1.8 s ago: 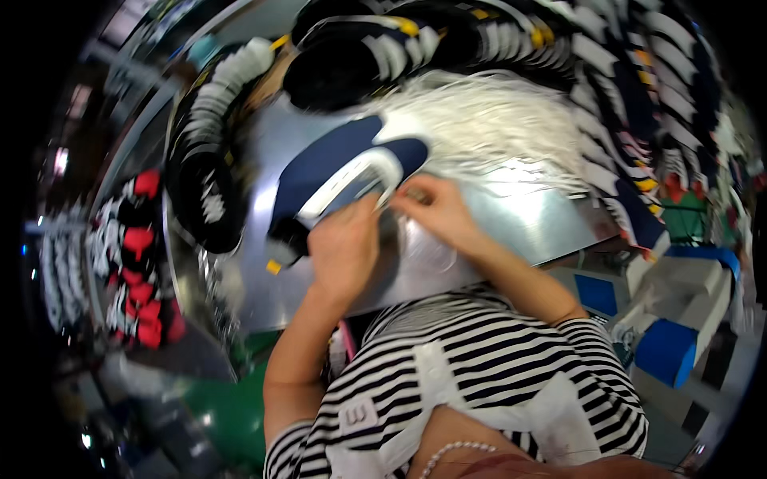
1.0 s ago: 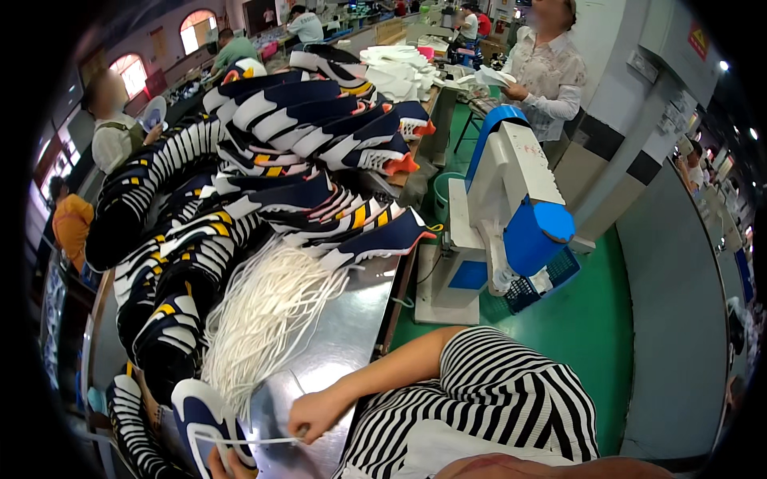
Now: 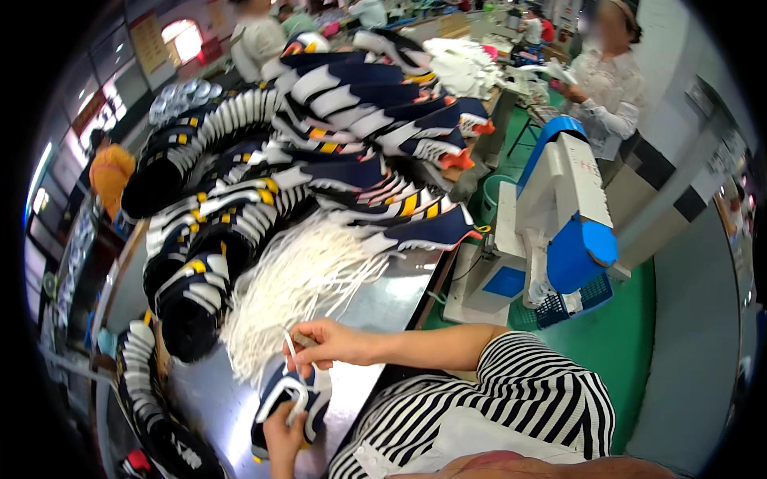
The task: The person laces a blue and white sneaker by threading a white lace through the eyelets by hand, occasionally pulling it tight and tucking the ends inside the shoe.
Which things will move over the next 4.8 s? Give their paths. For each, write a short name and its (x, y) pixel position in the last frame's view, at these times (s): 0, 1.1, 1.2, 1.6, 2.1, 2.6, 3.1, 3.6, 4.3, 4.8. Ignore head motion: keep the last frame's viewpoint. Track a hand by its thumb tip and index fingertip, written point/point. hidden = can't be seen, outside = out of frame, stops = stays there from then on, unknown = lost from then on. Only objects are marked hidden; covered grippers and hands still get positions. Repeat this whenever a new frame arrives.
navy and white sneaker upper: (291, 405) (288, 407) (289, 403) (286, 403) (282, 405) (290, 414) (277, 412) (280, 410) (276, 412) (291, 401)
white shoelace: (289, 350) (277, 375) (280, 373) (294, 382) (294, 383) (300, 384) (314, 393) (332, 424) (316, 421) (250, 452)
small lacing awl: (304, 341) (285, 360) (293, 361) (327, 378) (325, 387) (304, 355) (284, 319) (305, 358) (310, 362) (317, 344)
left hand: (303, 417)/(295, 407) (296, 396)/(293, 404) (298, 395)/(295, 405) (301, 388)/(296, 396) (304, 392)/(300, 400) (316, 413)/(309, 399) (309, 429)/(308, 411) (303, 407)/(316, 409) (272, 419)/(271, 419) outside
right hand: (295, 357)/(288, 355) (283, 367)/(280, 353) (292, 368)/(289, 360) (320, 388)/(319, 382) (322, 393)/(323, 386) (317, 402)/(314, 390) (272, 335)/(278, 327) (300, 384)/(289, 356) (299, 384)/(302, 363) (306, 362)/(306, 347)

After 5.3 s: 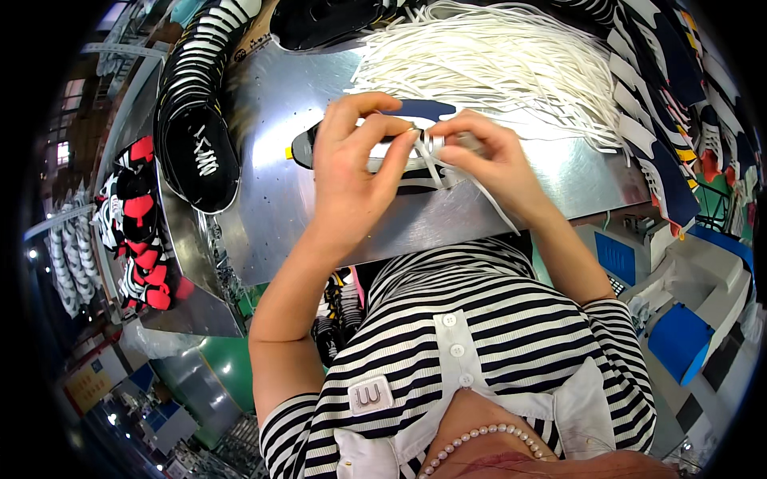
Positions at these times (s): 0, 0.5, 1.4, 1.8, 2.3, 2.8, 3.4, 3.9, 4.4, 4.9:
navy and white sneaker upper: (389, 141) (382, 163) (376, 160) (378, 159) (375, 167) (388, 166) (397, 166) (405, 158) (394, 165) (398, 186)
white shoelace: (434, 162) (426, 160) (425, 178) (405, 202) (411, 183) (301, 177) (421, 183) (422, 180) (454, 216) (411, 222)
small lacing awl: (465, 141) (448, 132) (447, 154) hidden hidden hidden (444, 190) hidden hidden hidden
left hand: (407, 138)/(401, 129) (388, 132)/(399, 163) (404, 161)/(397, 155) (404, 164)/(402, 154) (387, 167)/(382, 150) (150, 271)/(145, 259) (406, 196)/(389, 184) (415, 207)/(408, 194) (385, 196)/(379, 181) (391, 226)/(382, 224)
right hand: (439, 151)/(434, 137) (423, 142)/(428, 122) (435, 157)/(437, 154) (407, 168)/(414, 145) (404, 140)/(401, 132) (433, 123)/(437, 111) (445, 197)/(440, 185) (425, 193)/(432, 179) (387, 193)/(387, 186) (397, 207)/(386, 195)

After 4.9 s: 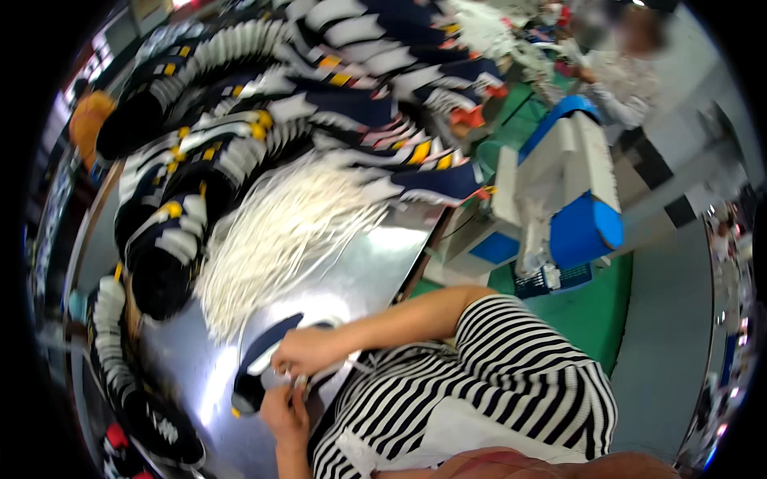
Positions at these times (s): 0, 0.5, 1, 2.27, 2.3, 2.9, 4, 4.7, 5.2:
navy and white sneaker upper: (283, 362) (282, 378) (299, 391) (294, 377) (294, 377) (268, 361) (281, 371) (278, 367) (295, 364)
white shoelace: (309, 377) (303, 386) (322, 377) (312, 364) (312, 365) (319, 371) (294, 349) (291, 346) (302, 360)
small lacing awl: hidden hidden (293, 351) (329, 329) (328, 327) hidden (301, 327) (325, 361) hidden
left hand: (299, 388)/(292, 391) (301, 403)/(266, 383) (305, 377)/(293, 377) (291, 381)/(277, 371) (290, 383)/(276, 372) (294, 370)/(271, 360) (309, 371)/(295, 366) (309, 373)/(292, 375) (302, 378)/(294, 377)
right hand: (294, 374)/(282, 372) (274, 379)/(261, 370) (290, 367)/(285, 360) (324, 341)/(323, 330) (322, 339)/(320, 327) (387, 401)/(384, 393) (285, 343)/(283, 340) (323, 367)/(325, 359) (341, 360)/(336, 346)

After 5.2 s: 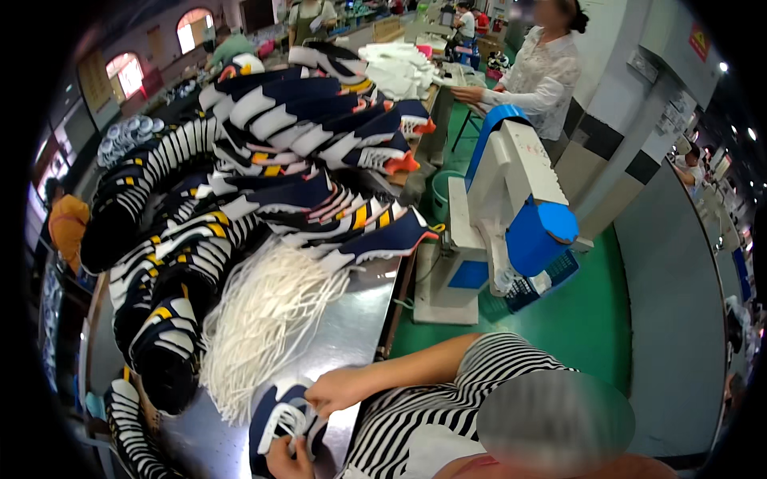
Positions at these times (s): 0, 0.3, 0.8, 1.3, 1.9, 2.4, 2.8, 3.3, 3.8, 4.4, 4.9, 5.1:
navy and white sneaker upper: (285, 425) (290, 432) (283, 435) (279, 437) (280, 440) (279, 442) (278, 441) (276, 442) (274, 441) stops
white shoelace: (290, 420) (299, 426) (314, 435) (286, 423) (279, 427) (293, 426) (294, 427) (293, 437) (290, 429) (277, 443) (276, 438) (281, 448)
small lacing awl: hidden hidden hidden (279, 393) (268, 398) (276, 404) (289, 409) (285, 403) (281, 397) (313, 456) (307, 442) (328, 472)
left hand: (294, 435)/(288, 436) (302, 439)/(293, 436) (307, 444)/(301, 444) (296, 436)/(265, 426) (274, 425)/(264, 425) (284, 424)/(262, 426) (289, 426)/(265, 428) (276, 437)/(263, 431) (285, 438)/(258, 428) (263, 435)/(254, 426) (259, 432)/(250, 425) (257, 435)/(248, 428)
right hand: (321, 413)/(315, 402) (294, 431)/(288, 425) (299, 436)/(290, 432) (275, 409)/(273, 406) (271, 416)/(273, 416) (273, 420)/(274, 416) (288, 415)/(290, 410) (286, 427)/(280, 421) (279, 406)/(272, 401) (310, 460)/(301, 464) (306, 454)/(300, 454) outside

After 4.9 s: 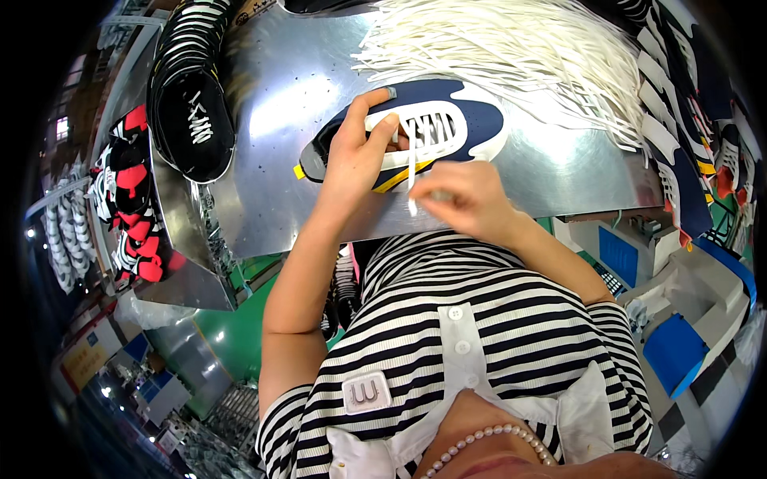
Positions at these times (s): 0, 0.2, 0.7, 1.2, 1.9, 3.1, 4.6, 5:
navy and white sneaker upper: (407, 134) (401, 136) (402, 148) (432, 205) (455, 203) (436, 142) (500, 149) (488, 158)
white shoelace: (415, 150) (402, 163) (390, 138) (446, 221) (471, 216) (428, 157) (526, 158) (525, 160)
small lacing awl: (441, 196) (412, 244) hidden hidden hidden hidden (529, 194) (591, 169)
left hand: (395, 117)/(391, 98) (387, 116)/(382, 97) (351, 165)/(346, 137) (407, 241)/(425, 232) (432, 222)/(442, 217) (400, 154)/(393, 108) (497, 197)/(489, 175) (488, 201)/(487, 173)
right hand: (419, 202)/(414, 196) (397, 254)/(390, 249) (510, 136)/(499, 121) (490, 184)/(467, 178) (467, 182)/(445, 173) (416, 208)/(415, 209) (523, 198)/(529, 196) (577, 169)/(573, 160)

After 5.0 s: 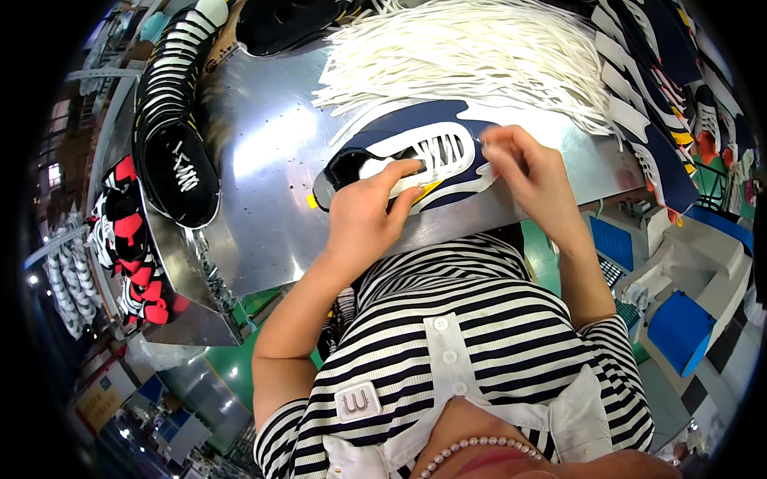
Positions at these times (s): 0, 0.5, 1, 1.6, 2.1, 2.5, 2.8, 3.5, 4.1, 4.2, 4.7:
navy and white sneaker upper: (405, 156) (402, 149) (357, 194) (183, 180) (181, 165) stops
white shoelace: (439, 152) (436, 147) (399, 182) (184, 183) (180, 166) stops
small lacing awl: (503, 150) (481, 112) (438, 145) (373, 127) (373, 171) (398, 183) (423, 284) (354, 114) (373, 164) stops
navy and white sneaker upper: (290, 24) (290, 24) (290, 24) (290, 24) (274, 6) (273, 189) (261, 186) (286, 167) (305, 183) (311, 185) (310, 195)
white shoelace: hidden hidden hidden hidden hidden (462, 116) (391, 318) (331, 138) (371, 205) stops
left hand: (415, 191)/(411, 168) (398, 197)/(398, 168) (316, 234)/(325, 194) (195, 120)/(169, 129) (223, 45)/(217, 48) (371, 179)/(345, 148) (285, 182)/(264, 169) (301, 137)/(336, 134) (328, 165)/(347, 159) (337, 167)/(351, 164) (347, 179)/(347, 168)
right hand: (488, 152)/(487, 146) (466, 115)/(465, 105) (421, 158)/(416, 150) (386, 137)/(382, 126) (393, 173)/(383, 165) (421, 184)/(417, 178) (412, 325)/(393, 313) (328, 126)/(329, 122) (353, 176)/(361, 149) (362, 179)/(369, 157) (376, 171)/(376, 155)

